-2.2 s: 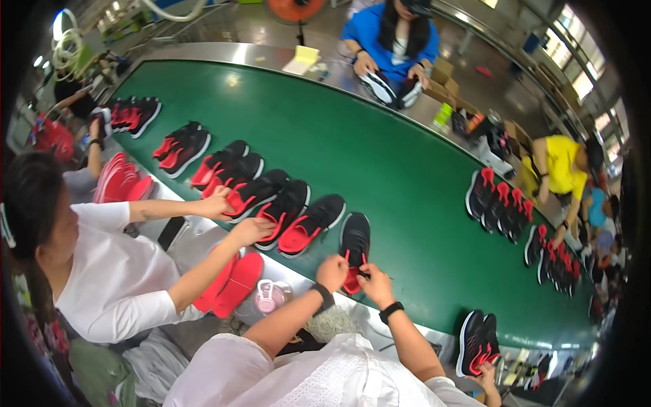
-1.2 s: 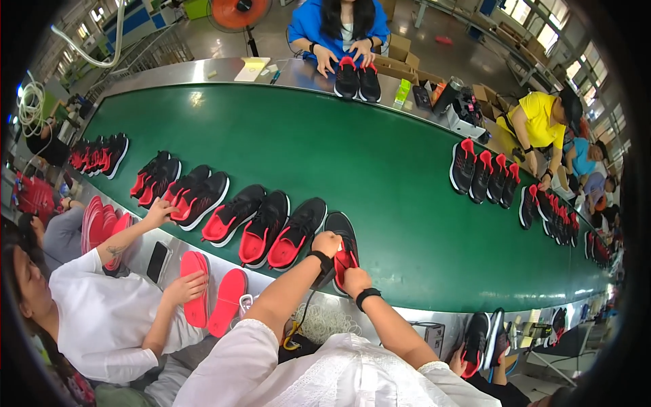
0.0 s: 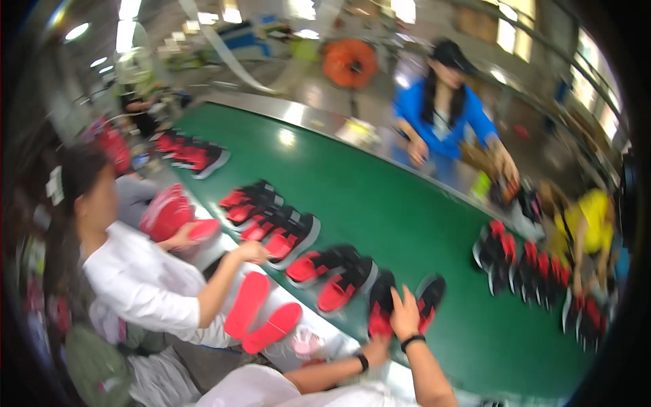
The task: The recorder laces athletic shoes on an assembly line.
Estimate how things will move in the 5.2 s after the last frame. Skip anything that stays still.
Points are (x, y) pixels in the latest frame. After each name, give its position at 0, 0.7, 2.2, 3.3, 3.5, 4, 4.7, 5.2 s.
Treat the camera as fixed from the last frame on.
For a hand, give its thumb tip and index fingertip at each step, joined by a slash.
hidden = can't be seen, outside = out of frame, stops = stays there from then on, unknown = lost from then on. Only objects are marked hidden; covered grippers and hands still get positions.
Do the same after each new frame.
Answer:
black and red sneaker: (381, 306) (394, 304) (404, 311) (424, 297) (424, 297) (424, 297) hidden hidden
black and red sneaker: (347, 284) (347, 284) (363, 291) (372, 297) (374, 297) (375, 297) (376, 294) (375, 302)
black and red sneaker: (320, 264) (320, 264) (320, 264) (320, 264) (320, 264) (320, 264) (320, 264) (341, 270)
left hand: (383, 353)/(384, 343) (397, 315)/(395, 313) (367, 327)/(364, 313) (364, 305)/(365, 303) (376, 307)/(375, 304) (374, 290)/(378, 290) (369, 315)/(380, 304) (341, 303)/(339, 288)
right hand: (397, 310)/(395, 291) (398, 313)/(407, 315) (398, 343)/(402, 337) (379, 316)/(384, 310) (365, 327)/(371, 322) (364, 331)/(366, 330) (363, 330)/(371, 319) (357, 340)/(364, 336)

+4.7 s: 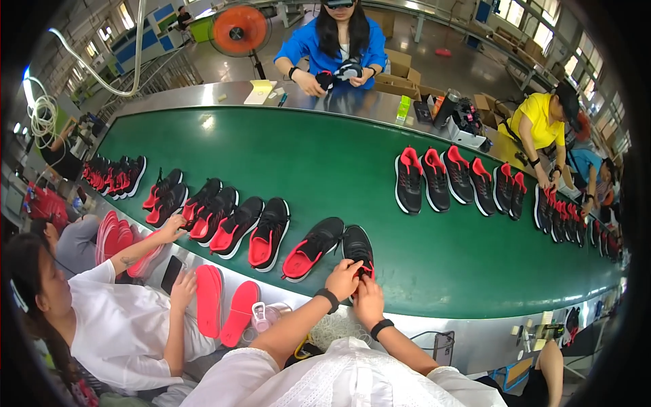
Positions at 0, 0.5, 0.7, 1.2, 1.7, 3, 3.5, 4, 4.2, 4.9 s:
black and red sneaker: (358, 259) (358, 265) (357, 258) (388, 253) stops
black and red sneaker: (312, 248) (313, 248) (307, 250) (334, 272) (335, 264) (341, 262) (339, 271) (375, 256) (441, 357) (441, 357)
black and red sneaker: (269, 234) (269, 234) (269, 234) (269, 234) (269, 234) (269, 234) (269, 234) (276, 232) (299, 234) (314, 243)
left hand: (356, 277)/(361, 262) (325, 276)/(315, 262) (308, 282)/(302, 276) (333, 300)/(335, 296) (320, 251)/(321, 245) (326, 259)/(329, 254) (321, 269)/(329, 265) (277, 260)/(269, 255) (301, 265)/(295, 257) (301, 248)/(302, 248)
right hand: (357, 293)/(360, 279) (355, 302)/(359, 296) (362, 295)/(362, 288) (321, 250)/(317, 242) (321, 271)/(322, 266) (315, 265)/(319, 258) (317, 284)/(319, 282) (341, 254)/(342, 253) (301, 254)/(307, 241) (316, 240)/(320, 240)

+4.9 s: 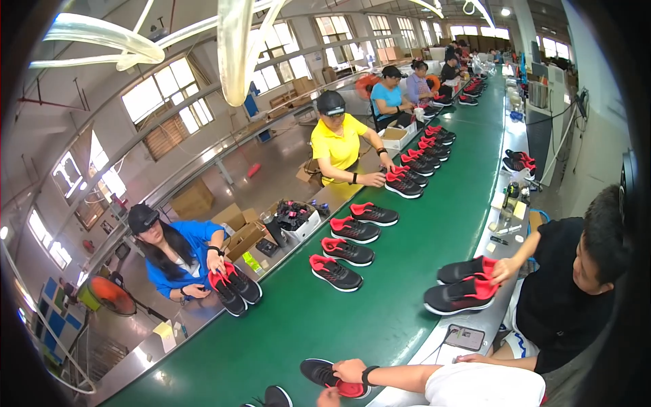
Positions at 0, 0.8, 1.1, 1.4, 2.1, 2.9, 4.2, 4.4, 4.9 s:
black and red sneaker: (334, 377) (328, 372) (332, 375) (334, 376) (336, 365) (341, 355) stops
black and red sneaker: (278, 397) (278, 397) (278, 397) (278, 397) (288, 397) (317, 389) (323, 376) stops
left hand: (333, 389)/(334, 389) (333, 378)/(328, 375) (330, 372)/(328, 368) (344, 383)/(344, 376) (321, 402)/(300, 393) (338, 404)/(333, 396) (322, 370)/(322, 368) (327, 375)/(328, 370) (333, 381)/(334, 373)
right hand: (334, 375)/(336, 371) (342, 389)/(342, 388) (338, 391)/(337, 389) (326, 396)/(320, 390) (346, 381)/(343, 377) (324, 378)/(325, 374) (342, 395)/(346, 392) (333, 392)/(335, 387) (325, 382)/(324, 373)

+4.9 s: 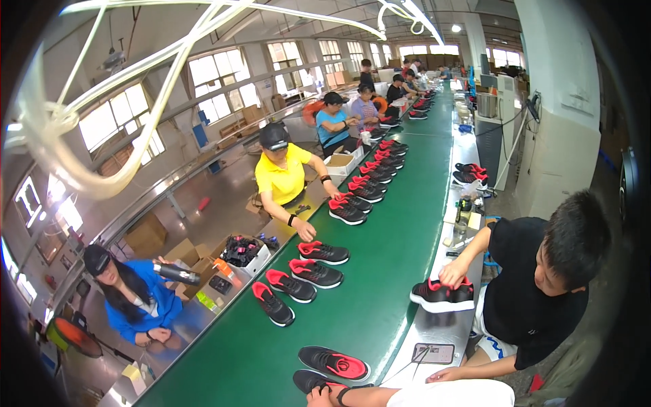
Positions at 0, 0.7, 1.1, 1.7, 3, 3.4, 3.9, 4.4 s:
left hand: (328, 396)/(327, 387) outside outside outside outside outside outside outside
right hand: (319, 399)/(316, 390) (342, 399)/(350, 393) outside outside outside outside/(331, 405) outside outside

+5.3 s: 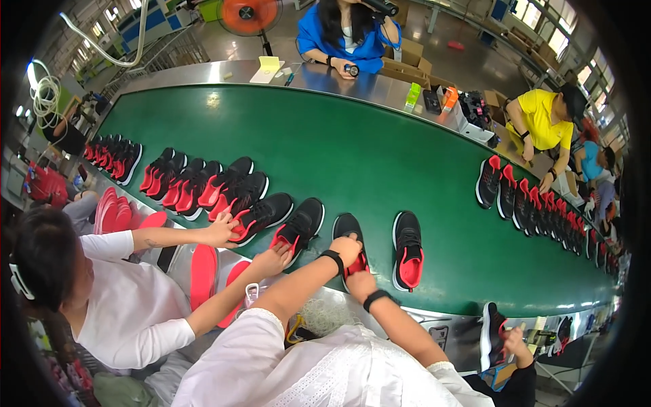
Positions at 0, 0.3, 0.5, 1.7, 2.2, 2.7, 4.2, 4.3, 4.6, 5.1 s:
black and red sneaker: (350, 249) (356, 251) (353, 252) (462, 355) stops
black and red sneaker: (298, 231) (298, 231) (298, 231) (306, 239) (324, 233) (325, 234) (394, 250) stops
black and red sneaker: (260, 219) (260, 219) (260, 219) (260, 219) (260, 219) (260, 219) (345, 251) (345, 252) (346, 248) (350, 245)
left hand: (354, 250)/(355, 247) (360, 260)/(363, 253) (355, 258)/(361, 251) (315, 270)/(312, 265) (343, 255)/(346, 253) (334, 242)/(335, 233) (331, 248)/(329, 240) (331, 247)/(329, 238) (325, 235)/(323, 228) (326, 227)/(324, 221)
right hand: (353, 282)/(354, 281) (351, 271)/(351, 264) (355, 282)/(354, 276) (326, 264)/(326, 255) (347, 243)/(352, 240) (330, 273)/(330, 269) (337, 246)/(338, 237) (329, 241)/(329, 229) (320, 248)/(328, 237) (315, 253)/(320, 244)

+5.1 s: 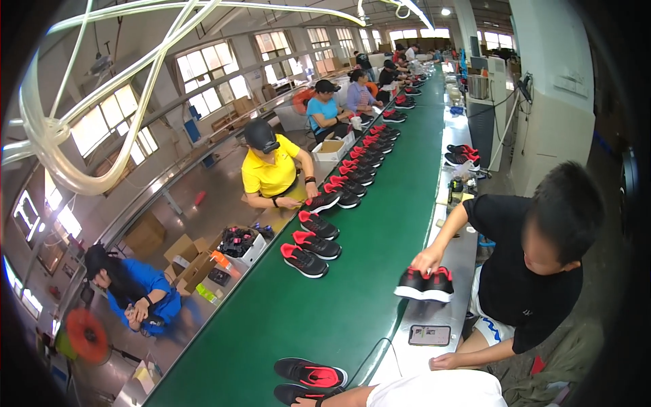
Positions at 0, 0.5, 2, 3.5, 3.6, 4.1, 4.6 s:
black and red sneaker: (304, 396) (306, 394) (310, 386) outside stops
black and red sneaker: hidden hidden outside outside outside outside (296, 406)
left hand: (288, 406)/(284, 405) (300, 400)/(298, 398) outside (314, 396)/(308, 393) (312, 396)/(307, 393) (311, 393)/(305, 390) outside
right hand: outside (321, 347)/(312, 344) (336, 388)/(345, 379) (321, 406)/(318, 402) outside/(319, 403) outside/(314, 406) (344, 398)/(331, 396)

